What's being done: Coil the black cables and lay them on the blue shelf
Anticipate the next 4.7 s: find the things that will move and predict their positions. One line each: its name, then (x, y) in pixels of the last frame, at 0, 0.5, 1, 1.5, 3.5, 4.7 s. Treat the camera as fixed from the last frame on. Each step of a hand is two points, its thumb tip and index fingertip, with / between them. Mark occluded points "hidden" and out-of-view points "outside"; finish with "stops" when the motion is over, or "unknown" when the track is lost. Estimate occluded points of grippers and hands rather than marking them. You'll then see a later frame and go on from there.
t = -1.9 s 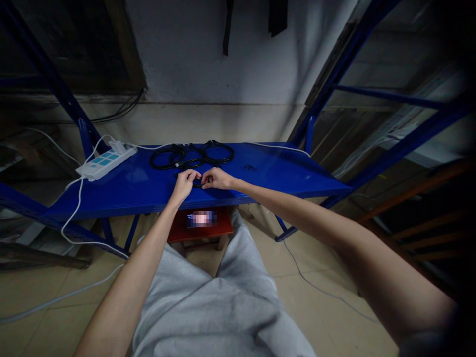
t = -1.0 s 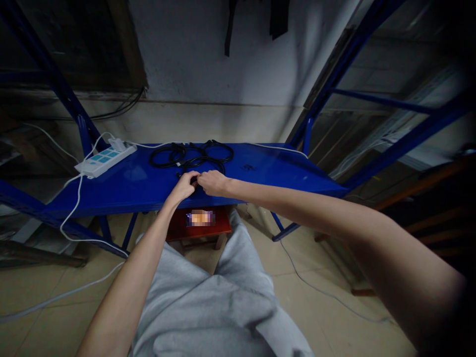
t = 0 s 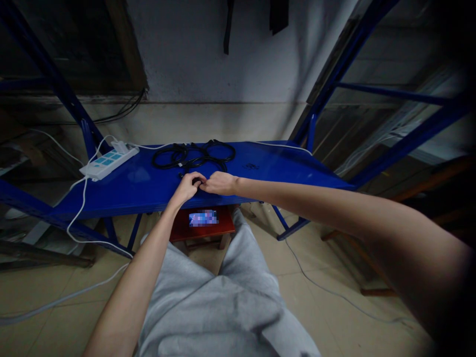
left hand: (200, 183)/(207, 182) (200, 183)/(206, 182) (200, 183)/(206, 181) (199, 183)/(207, 182) (212, 188)/(211, 187) (211, 189)/(210, 188)

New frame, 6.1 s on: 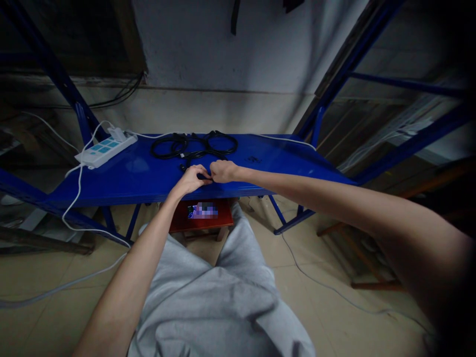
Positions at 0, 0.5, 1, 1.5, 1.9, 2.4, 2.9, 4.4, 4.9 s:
right hand: (213, 179)/(214, 175) (212, 177)/(215, 179) (216, 175)/(213, 179) (215, 175)/(205, 176) (213, 176)/(206, 178) (214, 175)/(207, 172) (213, 177)/(210, 173) (223, 179)/(215, 169) (226, 177)/(218, 175)

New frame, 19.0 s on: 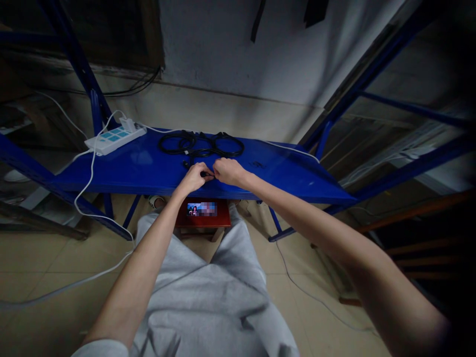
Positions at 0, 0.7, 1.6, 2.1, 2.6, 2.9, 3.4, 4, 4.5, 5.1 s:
right hand: (217, 173)/(216, 173) (216, 175)/(218, 175) (216, 177)/(212, 173) (217, 173)/(211, 173) (219, 173)/(211, 176) (218, 173)/(212, 177) (212, 175)/(209, 178) (220, 174)/(216, 173) (262, 155)/(255, 151) (284, 165)/(283, 160)

